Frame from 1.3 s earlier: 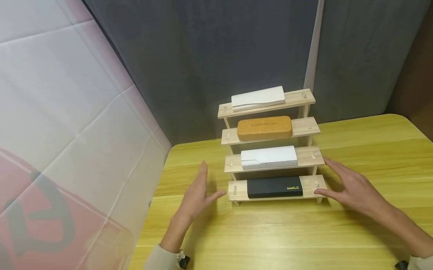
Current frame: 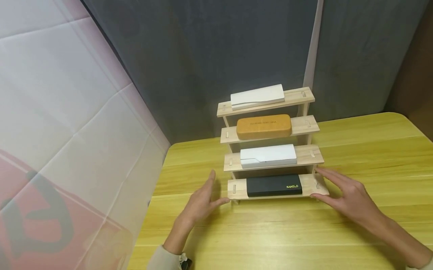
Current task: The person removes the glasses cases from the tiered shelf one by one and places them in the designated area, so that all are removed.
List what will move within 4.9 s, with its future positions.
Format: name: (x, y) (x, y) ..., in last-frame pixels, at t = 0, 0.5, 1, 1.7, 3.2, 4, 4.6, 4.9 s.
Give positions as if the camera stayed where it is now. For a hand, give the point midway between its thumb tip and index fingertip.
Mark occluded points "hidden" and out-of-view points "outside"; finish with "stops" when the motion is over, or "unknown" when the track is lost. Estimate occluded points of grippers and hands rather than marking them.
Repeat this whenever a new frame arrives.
left hand: (212, 183) (214, 185) (218, 188) (221, 189) (226, 186) stops
right hand: (304, 182) (295, 185) (290, 184) (284, 182) stops

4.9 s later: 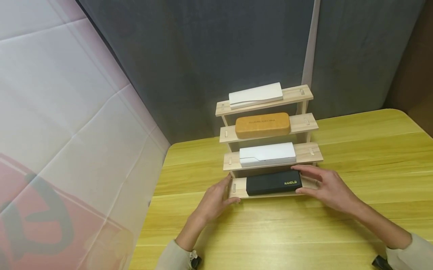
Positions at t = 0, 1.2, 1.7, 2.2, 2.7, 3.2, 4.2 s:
black glasses case: (274, 182) (288, 174) (304, 158) (326, 142) (339, 131) (347, 123) (347, 112)
right hand: (284, 179) (303, 169) (323, 155) (346, 142) (359, 131) (365, 123) (365, 112)

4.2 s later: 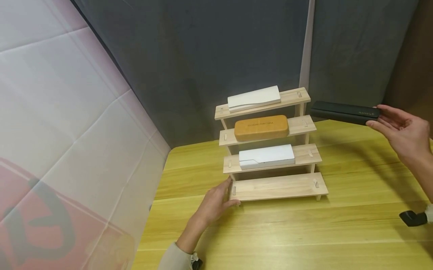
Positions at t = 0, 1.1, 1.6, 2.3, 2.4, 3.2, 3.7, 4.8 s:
black glasses case: (344, 113) (338, 134) stops
right hand: (362, 113) (346, 129) (351, 131) stops

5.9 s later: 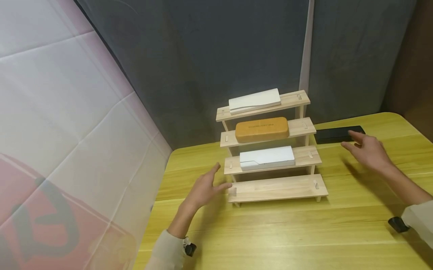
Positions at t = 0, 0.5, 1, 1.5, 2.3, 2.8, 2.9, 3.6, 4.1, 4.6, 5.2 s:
left hand: (216, 172) (215, 166) (218, 163) (222, 163) stops
right hand: (335, 136) (316, 138) (302, 144) (291, 151) (276, 156) (276, 154) (276, 154) (277, 155) stops

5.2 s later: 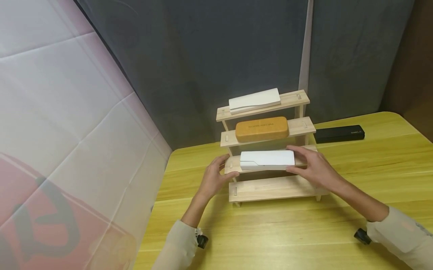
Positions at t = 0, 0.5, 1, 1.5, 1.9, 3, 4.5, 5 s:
white glasses case: (267, 160) (266, 160) (268, 159) (274, 157) (291, 156) (349, 151) (342, 150) (341, 148)
right hand: (276, 157) (275, 160) (277, 157) (286, 156) (305, 155) (365, 151) (349, 148) (352, 145)

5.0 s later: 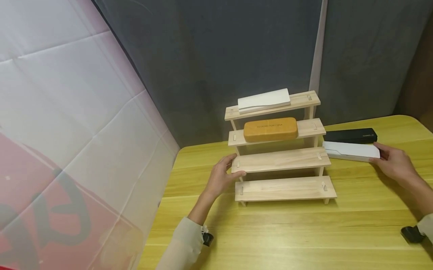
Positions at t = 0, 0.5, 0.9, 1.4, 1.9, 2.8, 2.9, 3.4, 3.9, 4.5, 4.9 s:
white glasses case: (351, 151) (351, 149) (352, 149) (352, 146) (350, 145) (352, 141) stops
left hand: (232, 163) (232, 163) (232, 163) (232, 163) (232, 163) (232, 163) (232, 163) (232, 163) (232, 163) (228, 156) (223, 145)
right hand: (363, 148) (359, 145) (356, 145) (360, 144) (357, 141) (359, 138) (360, 138) (364, 138) (357, 131) (324, 118) (298, 128)

